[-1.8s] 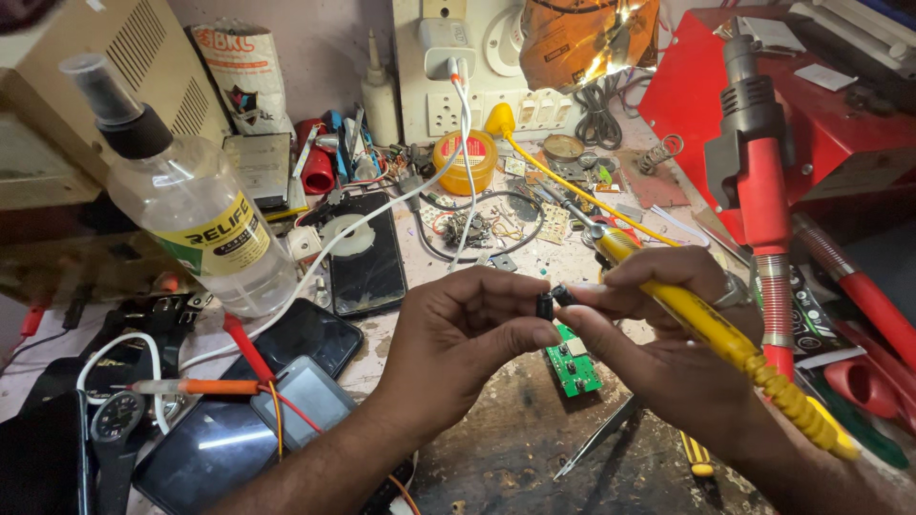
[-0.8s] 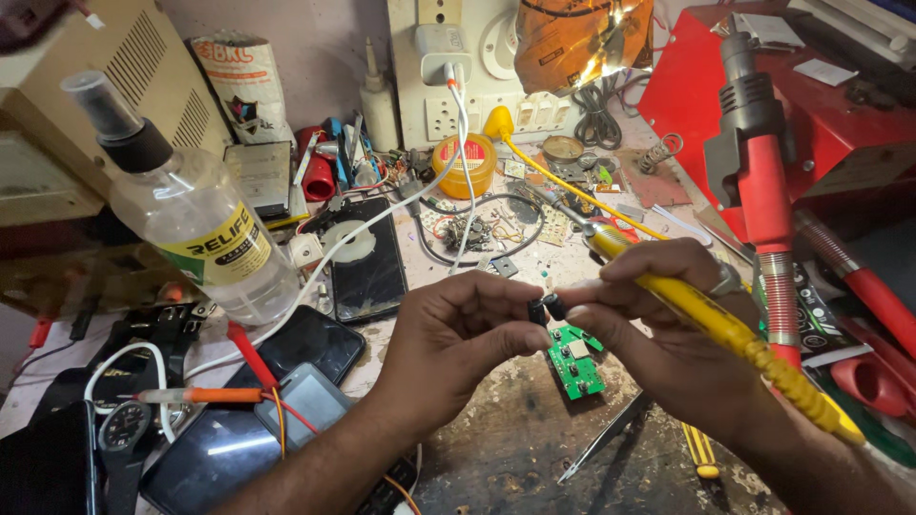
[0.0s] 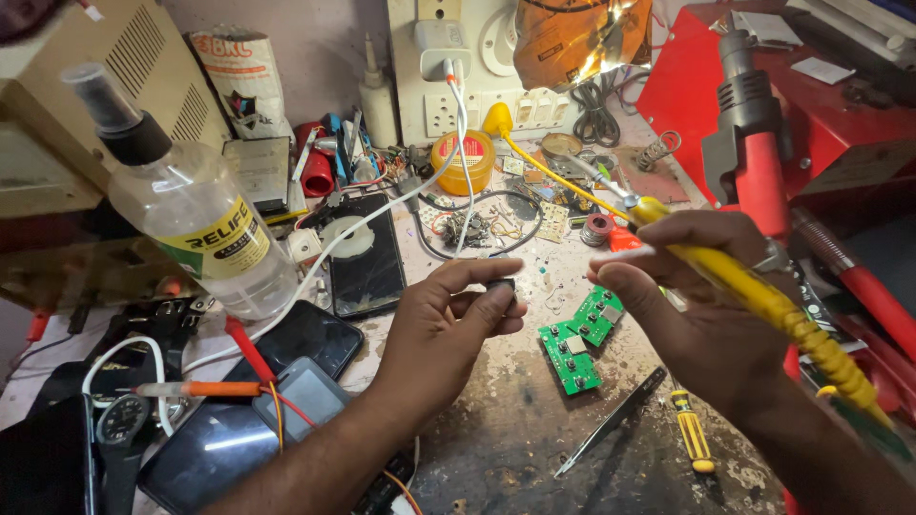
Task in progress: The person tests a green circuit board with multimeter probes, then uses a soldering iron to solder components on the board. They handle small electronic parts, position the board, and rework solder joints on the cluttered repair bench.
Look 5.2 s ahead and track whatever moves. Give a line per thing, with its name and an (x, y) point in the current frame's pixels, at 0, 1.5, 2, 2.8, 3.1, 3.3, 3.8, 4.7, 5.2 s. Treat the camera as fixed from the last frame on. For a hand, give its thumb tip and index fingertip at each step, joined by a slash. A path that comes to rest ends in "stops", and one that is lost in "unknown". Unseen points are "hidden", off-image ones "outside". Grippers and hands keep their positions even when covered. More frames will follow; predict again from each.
yellow soldering iron: (716, 266) (595, 320) (673, 275) (765, 109) (750, 176) (749, 232) (715, 244) (712, 242) (709, 238)
green circuit board: (570, 358) (564, 356) (544, 346) stops
small black capacitor: (501, 288) (527, 335) (515, 337) (514, 349) stops
left hand: (508, 291)/(517, 264) (527, 362)/(524, 326) (511, 357)/(510, 326) (513, 367)/(508, 339) (511, 362)/(509, 337) (517, 371)/(511, 340) stops
right hand: (610, 280)/(652, 229) (586, 397)/(555, 311) (595, 281)/(592, 239) (816, 172)/(766, 184) (816, 178)/(766, 193) (794, 204)/(758, 219) (724, 228)/(721, 241) (708, 226)/(710, 242) (705, 224)/(700, 235)

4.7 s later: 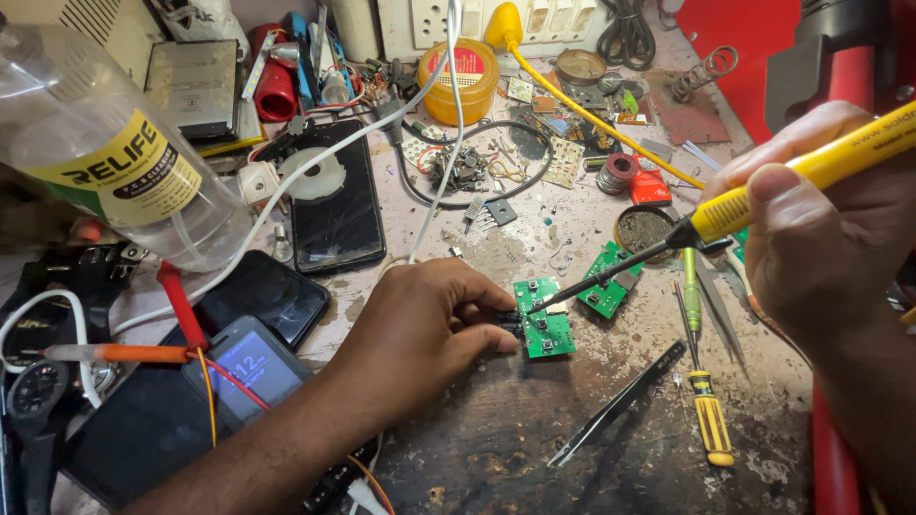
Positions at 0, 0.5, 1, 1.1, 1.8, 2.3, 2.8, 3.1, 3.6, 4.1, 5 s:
yellow soldering iron: (773, 196) (770, 191) (774, 188) (774, 188) (775, 177) (783, 174) (778, 173) (777, 182) (800, 165) (774, 175) (787, 161)
right hand: (773, 174)/(768, 196) (769, 171)/(756, 186) (769, 168)/(761, 177) (763, 169)/(762, 183) (755, 171)/(747, 182) (773, 162)/(765, 180) (752, 170)/(742, 178) (749, 177)/(747, 185) (795, 153)/(790, 168) (760, 173)/(752, 184) (767, 145)/(759, 166)

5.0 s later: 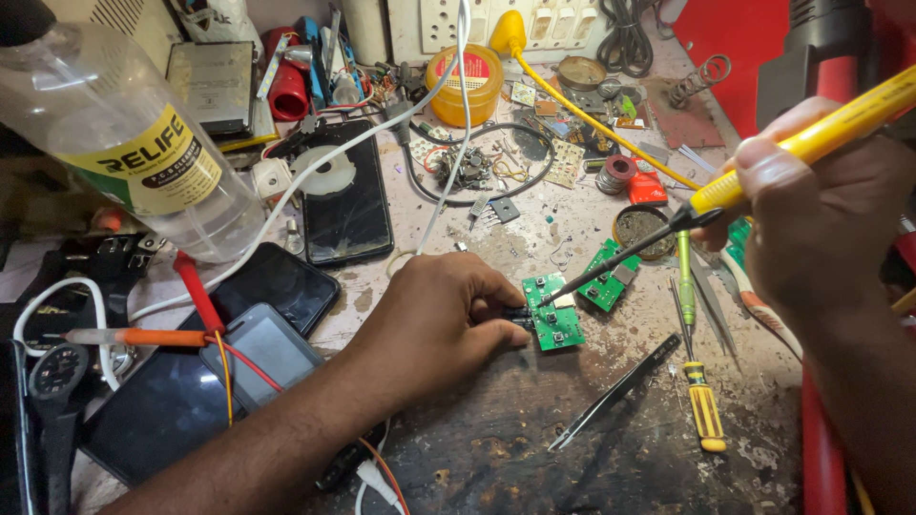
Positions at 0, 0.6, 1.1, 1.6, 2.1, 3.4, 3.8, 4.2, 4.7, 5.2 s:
yellow soldering iron: (773, 163) (752, 158) (750, 158) (797, 137) (781, 180) (774, 209) (780, 202) (786, 195) (784, 193) (824, 148)
right hand: (755, 148)/(748, 168) (727, 142)/(721, 169) (723, 144)/(718, 166) (840, 111)/(804, 117) (708, 174)/(713, 136) (769, 204)/(755, 213) (770, 205)/(753, 202) (771, 194)/(755, 197) (773, 187)/(760, 192) (828, 133)/(821, 149)

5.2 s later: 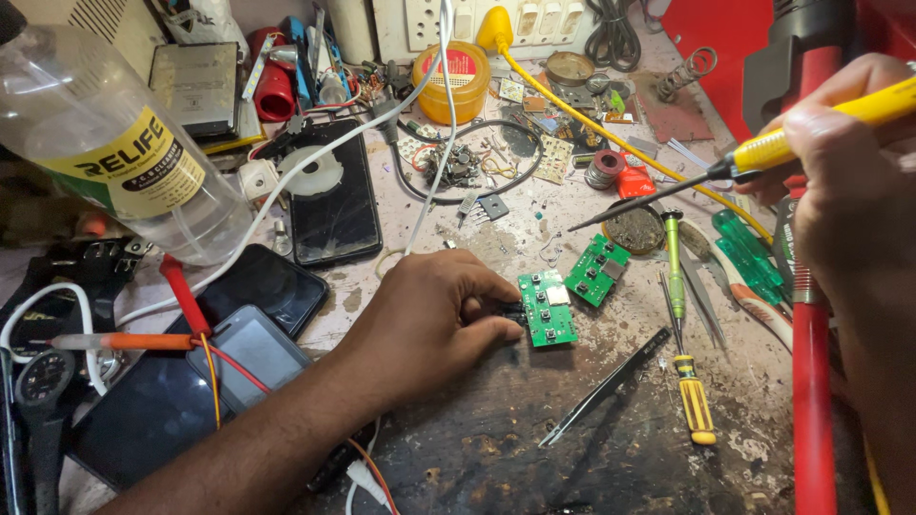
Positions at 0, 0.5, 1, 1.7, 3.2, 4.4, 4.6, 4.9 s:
yellow soldering iron: (809, 136) (798, 138) (796, 137) (801, 137) (761, 172) (770, 136) (717, 178) (616, 233)
right hand: (812, 121)/(807, 138) (789, 118)/(776, 144) (792, 118)/(774, 143) (789, 121)/(780, 143) (762, 167)/(745, 186) (749, 151)/(742, 101) (624, 231)/(651, 151) (572, 345)/(571, 218)

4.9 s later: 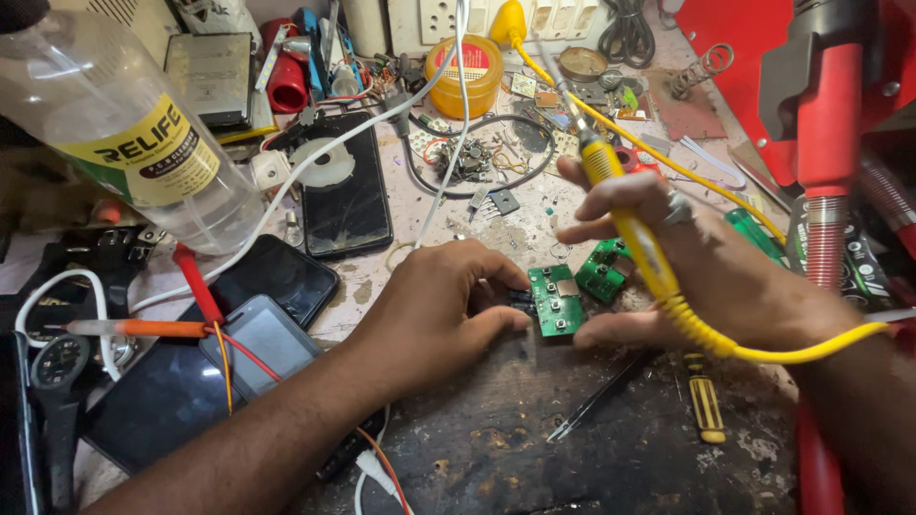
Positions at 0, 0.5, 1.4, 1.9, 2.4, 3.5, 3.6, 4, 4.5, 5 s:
yellow soldering iron: (630, 229) (599, 242) (621, 230) (626, 220) (633, 220) (666, 203) (666, 205) (694, 200) (690, 203) (683, 201)
green circuit board: (557, 300) (546, 287) (555, 265) (556, 263) (556, 260) (566, 256) (568, 255) (561, 276) (564, 293) (566, 293)
small black capacitor: (521, 300) (514, 280) (520, 258) (520, 256) (518, 252) (523, 229) (522, 230) (532, 246) (535, 272) hidden
left hand: (522, 325)/(521, 291) (512, 304)/(515, 271) (517, 282)/(524, 234) (521, 280)/(526, 236) (518, 276)/(522, 234) (525, 259)/(524, 215) (526, 255)/(521, 223) (525, 258)/(533, 239) (524, 268)/(540, 259) (527, 266)/(538, 260)
right hand: (581, 341)/(584, 212) (555, 332)/(559, 217) (556, 319)/(588, 219) (553, 315)/(591, 209) (549, 315)/(592, 208) (590, 292)/(630, 179) (599, 272)/(632, 178) (602, 234)/(646, 173) (597, 244)/(636, 171) (598, 243)/(630, 175)

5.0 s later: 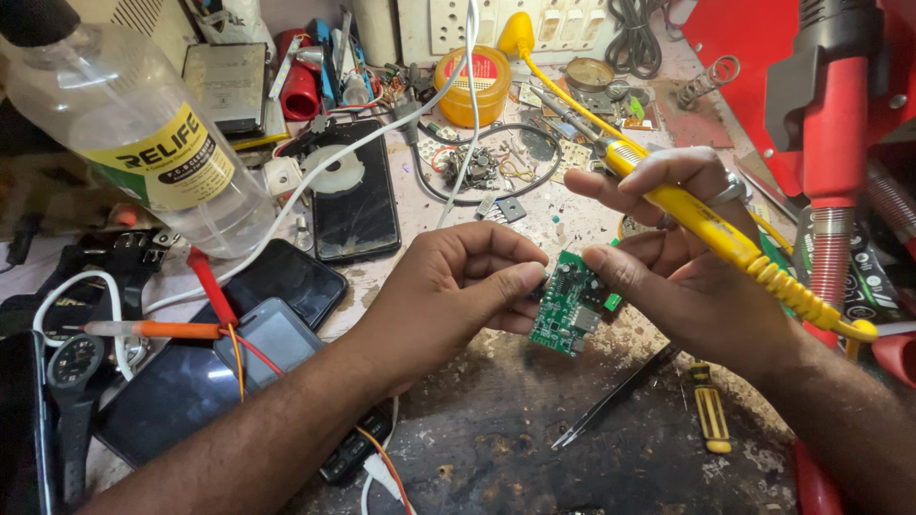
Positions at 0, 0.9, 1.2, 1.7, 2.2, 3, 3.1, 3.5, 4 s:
yellow soldering iron: (687, 212) (689, 202) (695, 193) (701, 198) (656, 223) (650, 227) stops
green circuit board: (570, 302) (574, 307) (582, 308) (566, 285) (560, 272) (556, 281) stops
small black capacitor: hidden hidden (543, 274) (534, 260) (523, 255) (524, 278) (524, 278) (518, 273) (522, 291)
left hand: (532, 274)/(543, 268) (535, 279)/(551, 268) (542, 294)/(561, 266) (528, 273)/(541, 247) (519, 258)/(530, 240) (516, 266)/(520, 259) (513, 266)/(517, 262) (510, 240)/(528, 254) (518, 262)/(526, 271)
right hand: (602, 253)/(634, 185) (598, 250)/(635, 182) (607, 248)/(639, 178) (610, 248)/(642, 175) (565, 328)/(617, 199) (557, 342)/(614, 208) (556, 341)/(613, 210) (563, 331)/(617, 210) (558, 335)/(601, 215)

